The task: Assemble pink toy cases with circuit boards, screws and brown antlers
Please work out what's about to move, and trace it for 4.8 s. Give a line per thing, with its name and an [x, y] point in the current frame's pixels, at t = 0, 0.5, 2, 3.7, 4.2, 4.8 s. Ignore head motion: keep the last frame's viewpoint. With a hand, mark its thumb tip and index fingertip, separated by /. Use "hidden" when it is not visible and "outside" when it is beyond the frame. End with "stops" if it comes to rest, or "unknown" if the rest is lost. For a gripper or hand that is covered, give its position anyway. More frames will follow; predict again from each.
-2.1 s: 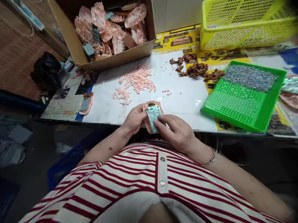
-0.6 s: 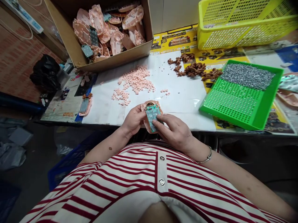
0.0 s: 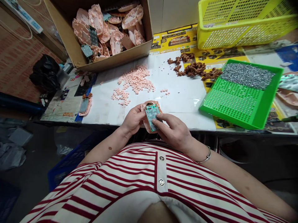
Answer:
pink toy case with circuit board: [151, 117] [152, 117] [154, 115] [162, 109] [176, 111] [195, 116]
gray electric screwdriver: hidden hidden [287, 112] [287, 112] outside outside
left hand: [153, 110]/[154, 105] [148, 113]/[152, 106] [160, 115]/[158, 104] [173, 107]/[167, 101] [187, 110]/[183, 104] [211, 116]/[206, 111]
right hand: [157, 126]/[152, 121] [156, 127]/[152, 121] [149, 125]/[154, 105] [167, 113]/[167, 101] unknown

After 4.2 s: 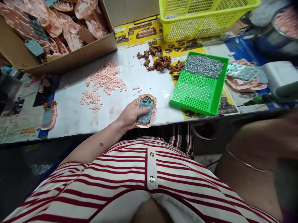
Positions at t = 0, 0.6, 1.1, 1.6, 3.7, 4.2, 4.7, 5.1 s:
pink toy case with circuit board: [145, 111] [164, 113] [164, 112] [164, 115] stops
gray electric screwdriver: [243, 92] [269, 76] [248, 76] [244, 82] [236, 90] [235, 87] [244, 80] [251, 76]
left hand: [154, 109]/[152, 102] [175, 111]/[173, 105] [175, 110]/[173, 105] [176, 113]/[174, 110] [174, 115]/[173, 111] stops

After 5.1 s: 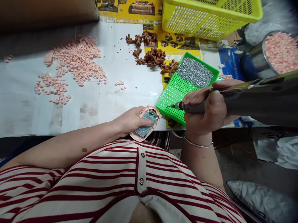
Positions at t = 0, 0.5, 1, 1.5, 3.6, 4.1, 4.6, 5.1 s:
pink toy case with circuit board: [146, 123] [146, 122] [140, 113] [140, 113] [135, 114] [136, 111] [136, 110] [135, 109]
gray electric screwdriver: [240, 102] [238, 103] [220, 152] [210, 164] hidden hidden [213, 179] [208, 166]
left hand: [156, 124]/[155, 119] [157, 123]/[155, 117] [149, 113]/[147, 105] [148, 113]/[148, 103] [144, 113]/[144, 103] [143, 109]/[140, 99] [143, 107]/[138, 100] [141, 105]/[136, 98]
right hand: [211, 94]/[215, 88] [204, 95]/[206, 88] [221, 154]/[217, 141] [182, 161]/[186, 147] unknown

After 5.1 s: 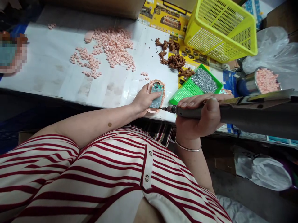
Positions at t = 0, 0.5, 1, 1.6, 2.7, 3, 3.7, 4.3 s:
gray electric screwdriver: [237, 113] [241, 110] outside outside [247, 109] [247, 109] [248, 109] [249, 109]
right hand: [211, 99]/[208, 103] [238, 97]/[221, 92] [292, 82]/[263, 68] outside/[252, 81] [212, 94]/[209, 94] [214, 93]/[209, 95] [219, 96]/[216, 92] [219, 97]/[217, 94]

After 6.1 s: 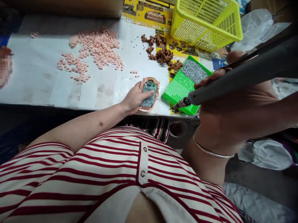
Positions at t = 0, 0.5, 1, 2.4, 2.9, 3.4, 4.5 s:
pink toy case with circuit board: [148, 94] [147, 94] [148, 94] [149, 95] [146, 96] [122, 82] [119, 80]
gray electric screwdriver: hidden hidden [227, 94] [225, 95] [257, 95] [242, 79] [242, 79]
left hand: [157, 92]/[153, 85] [157, 90]/[152, 86] [156, 90]/[151, 86] [157, 92]/[154, 86] [155, 91]/[152, 87] [130, 75]/[130, 75] [126, 76]/[129, 69]

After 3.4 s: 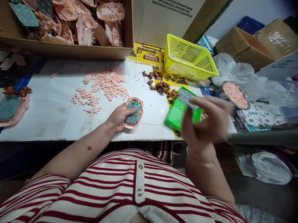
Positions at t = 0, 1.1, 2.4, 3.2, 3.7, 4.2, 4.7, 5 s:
pink toy case with circuit board: [133, 113] [131, 113] [134, 120] stops
brown antler piece: hidden [144, 112] [145, 105] [143, 107] [148, 107] stops
left hand: [140, 109]/[138, 106] [139, 110]/[138, 102] [144, 119]/[144, 113] [143, 120]/[143, 114] [145, 121]/[144, 114] [144, 120]/[143, 113] [145, 121]/[143, 114] [144, 123]/[143, 117]

